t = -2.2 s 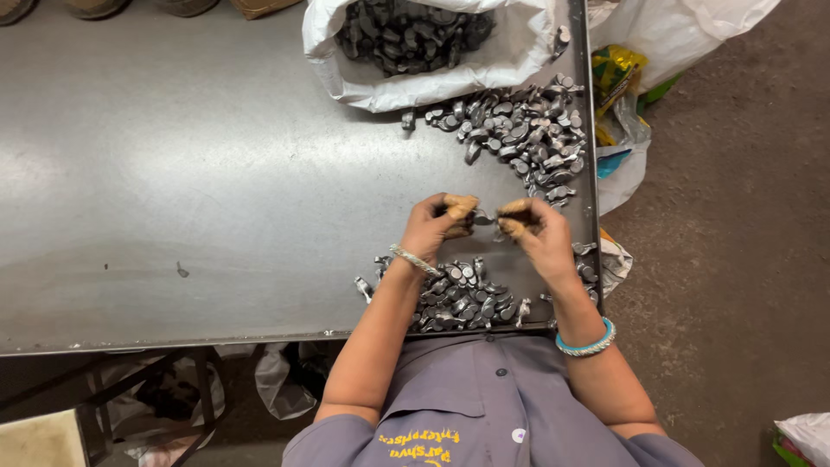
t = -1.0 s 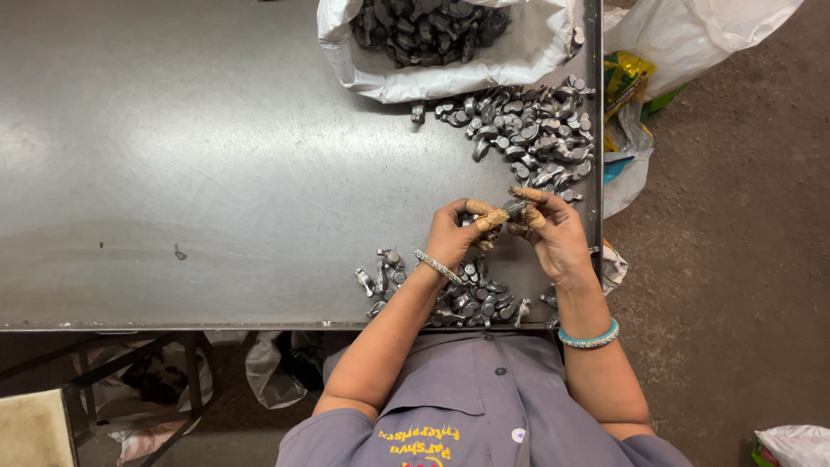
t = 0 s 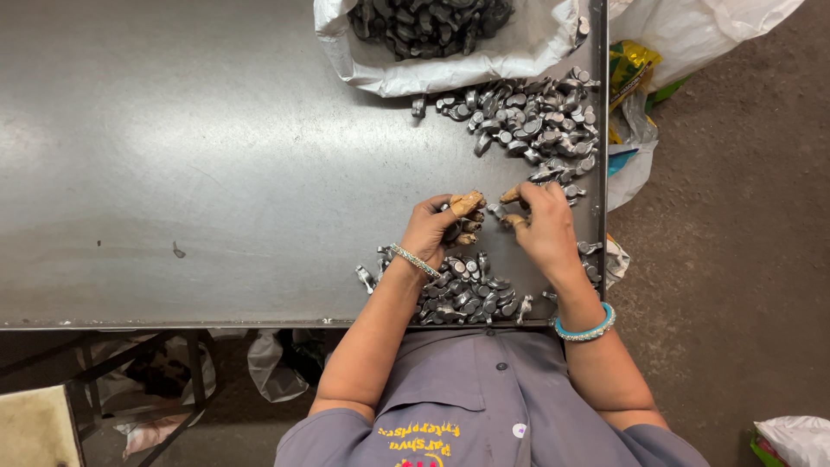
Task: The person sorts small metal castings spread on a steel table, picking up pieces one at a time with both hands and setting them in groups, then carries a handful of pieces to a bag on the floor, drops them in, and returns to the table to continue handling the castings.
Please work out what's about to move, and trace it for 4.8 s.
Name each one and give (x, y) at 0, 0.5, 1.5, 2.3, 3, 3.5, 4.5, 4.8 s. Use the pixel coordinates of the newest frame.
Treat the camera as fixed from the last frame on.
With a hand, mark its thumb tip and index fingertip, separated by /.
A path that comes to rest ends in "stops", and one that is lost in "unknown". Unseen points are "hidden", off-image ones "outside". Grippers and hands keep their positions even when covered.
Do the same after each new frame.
small metal casting: hidden hidden hidden (486, 209) (500, 224) (466, 246) hidden hidden
small metal casting: hidden hidden hidden hidden hidden hidden (533, 223) (488, 243)
handful of metal castings: (463, 227) (464, 230) (459, 239) (440, 231) (460, 244) (465, 247) (470, 247) (476, 248)
left hand: (466, 203)/(472, 204) (495, 239)/(479, 224) (469, 206)/(477, 215) (446, 197)/(455, 198) (462, 210)/(474, 227) (466, 206)/(483, 222) (478, 218)/(497, 219) (474, 212)/(492, 222)
right hand: (511, 218)/(515, 199) (517, 218)/(522, 201) (523, 206)/(546, 177) (493, 212)/(488, 193) (520, 224)/(523, 199) (523, 235)/(530, 212) (550, 225)/(534, 216) (528, 228)/(539, 216)

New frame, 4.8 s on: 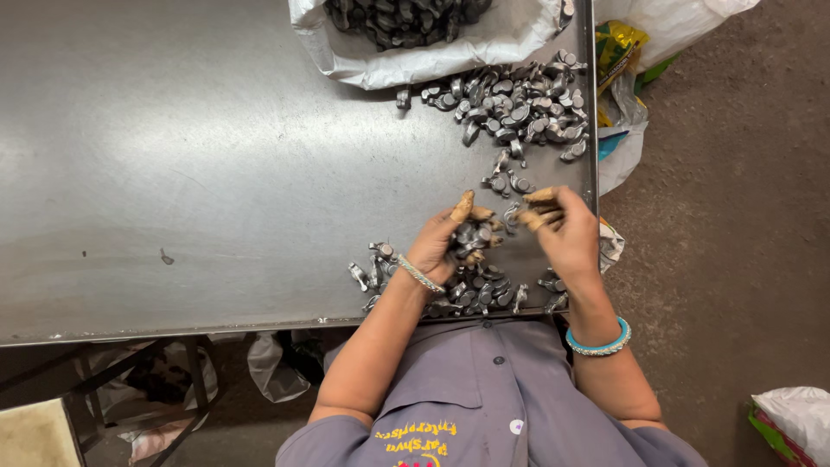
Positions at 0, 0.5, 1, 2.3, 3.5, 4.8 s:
small metal casting: (512, 217) (522, 214) (536, 217) hidden hidden hidden
handful of metal castings: (471, 239) (454, 234) (466, 244) (481, 249) hidden hidden
left hand: (467, 202)/(485, 212) (447, 203)/(458, 202) (469, 220)/(478, 212) (481, 223)/(490, 215) (486, 195)/(485, 186) (477, 193)/(489, 202)
right hand: (522, 216)/(532, 204) (528, 226)/(538, 208) (551, 226)/(532, 208) (516, 235)/(500, 222) (513, 201)/(518, 181) (558, 201)/(536, 194)

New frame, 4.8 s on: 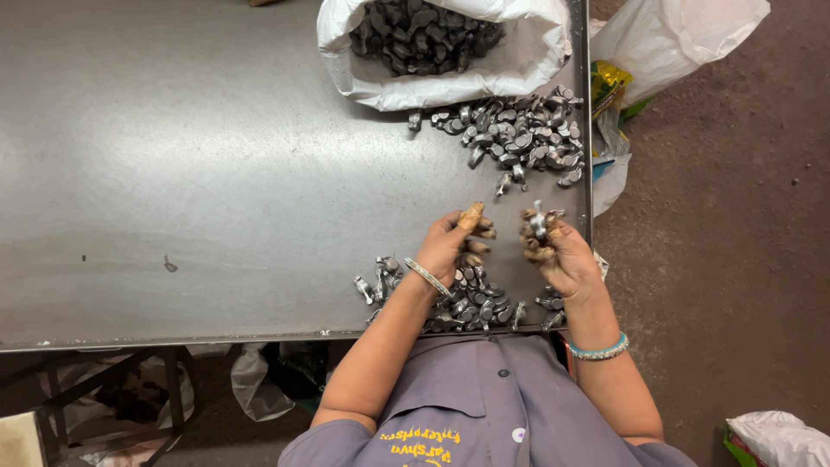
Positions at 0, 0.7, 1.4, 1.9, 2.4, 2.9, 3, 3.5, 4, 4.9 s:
white woven sack of castings: (441, 47) (441, 47) (441, 47) (437, 0) (434, 26) outside outside (455, 41) stops
heap of small metal castings: (521, 134) (521, 134) (521, 134) (521, 134) (521, 134) (521, 134) (521, 134) (495, 132) (504, 169) (513, 174)
small metal casting: hidden (522, 219) (504, 140) hidden hidden hidden hidden hidden hidden hidden
handful of metal castings: (464, 243) (462, 246) (442, 91) hidden hidden hidden hidden hidden hidden hidden
left hand: (474, 213)/(485, 222) (468, 220)/(475, 229) (458, 92)/(434, 57) (379, 75)/(340, 95) (363, 71)/(343, 97) outside/(364, 37) (390, 5)/(361, 33) (421, 166)/(420, 87) (435, 213)/(442, 141) (456, 221)/(437, 165)
right hand: (550, 224)/(529, 217) (525, 230)/(540, 215) (516, 143)/(515, 127) (498, 72)/(519, 70) (495, 95)/(496, 91) outside (567, 4)/(563, 6) (497, 83)/(505, 65) (474, 145)/(465, 130) (501, 251)/(508, 230)

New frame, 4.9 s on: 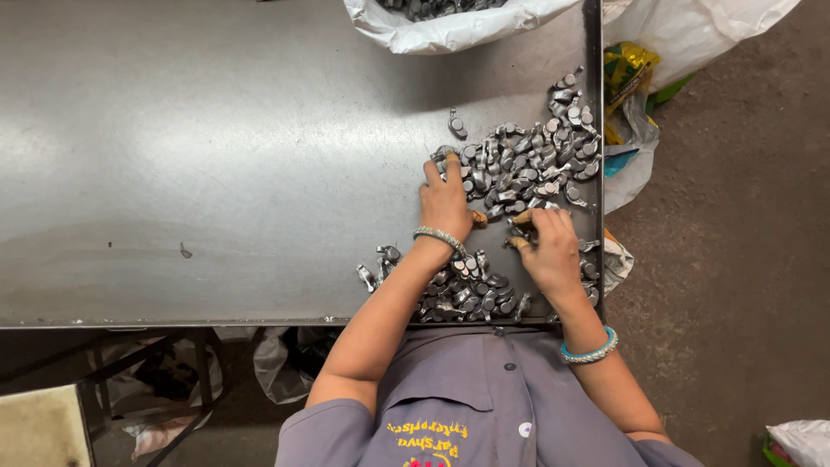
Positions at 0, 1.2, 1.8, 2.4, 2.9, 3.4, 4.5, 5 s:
small metal casting: hidden (502, 210) (512, 233) hidden hidden hidden hidden hidden
small metal casting: hidden hidden hidden (512, 219) (502, 237) hidden hidden hidden
handful of metal castings: hidden hidden hidden (463, 238) (480, 255) (439, 212) (473, 219) (475, 237)
left hand: (468, 212)/(449, 155) (475, 218)/(481, 219) (494, 223)/(502, 229) (468, 217)/(473, 215) (485, 220)/(502, 236) (457, 209)/(446, 181) (494, 219)/(490, 199) (503, 247)/(501, 228)
right hand: (513, 242)/(521, 221) (529, 205)/(512, 199) (533, 239)/(530, 217) (524, 223)/(530, 203) (516, 248)/(518, 230) (495, 241)/(495, 214) (521, 240)/(517, 210) (547, 230)/(554, 213)

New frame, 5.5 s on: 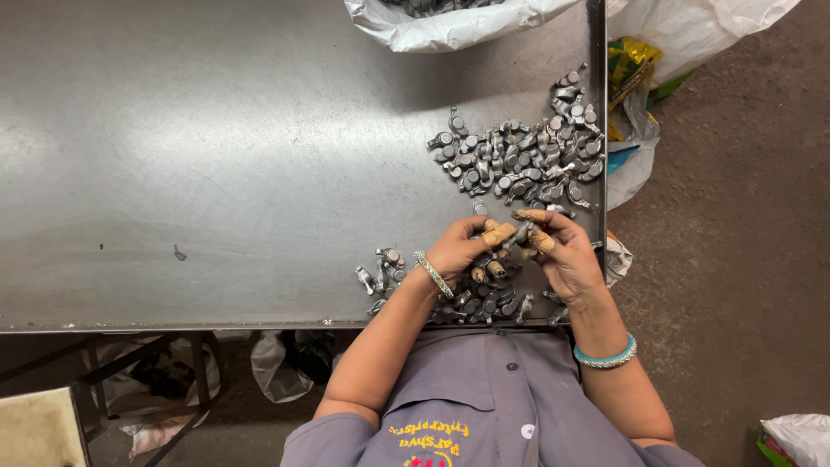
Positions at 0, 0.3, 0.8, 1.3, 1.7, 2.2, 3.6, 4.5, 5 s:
small metal casting: (520, 235) (485, 219) hidden hidden hidden hidden hidden hidden hidden
small metal casting: hidden hidden (506, 212) (527, 218) (491, 230) hidden hidden hidden hidden
handful of metal castings: (485, 257) (453, 233) (440, 229) (460, 243) (476, 238) hidden hidden hidden hidden
small metal casting: hidden hidden hidden hidden (553, 211) (554, 229) (548, 232) hidden hidden
left hand: (504, 227)/(508, 234) (449, 188)/(471, 207) (441, 189)/(458, 205) (467, 206)/(482, 218) (469, 197)/(500, 215) unknown
right hand: (538, 235)/(526, 217) (501, 221)/(500, 207) (520, 222)/(514, 207) (541, 228)/(529, 213) (551, 228)/(564, 199) (552, 242)/(565, 219) (558, 231)/(550, 210) (543, 235)/(556, 215) (531, 222)/(532, 208)

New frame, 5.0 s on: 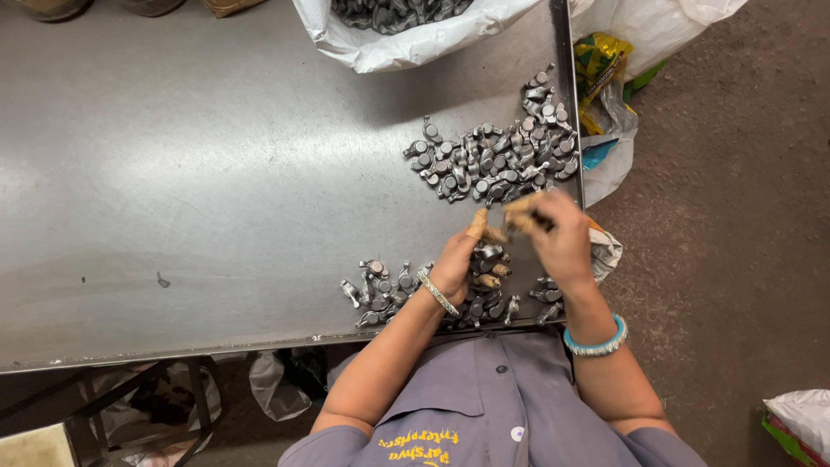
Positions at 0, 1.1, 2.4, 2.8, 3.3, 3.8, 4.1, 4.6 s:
handful of metal castings: (485, 259) (484, 263) (480, 257) (403, 6) hidden hidden hidden hidden
small metal casting: hidden hidden hidden hidden (506, 206) (525, 220) (478, 224) hidden
left hand: (477, 216)/(503, 235) (485, 218)/(508, 226) (486, 225)/(494, 221) outside (453, 185)/(441, 161) (451, 203)/(444, 181) (452, 202)/(455, 202) (451, 212)/(447, 208)
right hand: (516, 221)/(516, 208) (531, 227)/(522, 215) (510, 229)/(510, 217) (501, 216)/(497, 194) (502, 218)/(505, 192) (539, 225)/(532, 213) (495, 227)/(486, 209) (501, 225)/(512, 208)

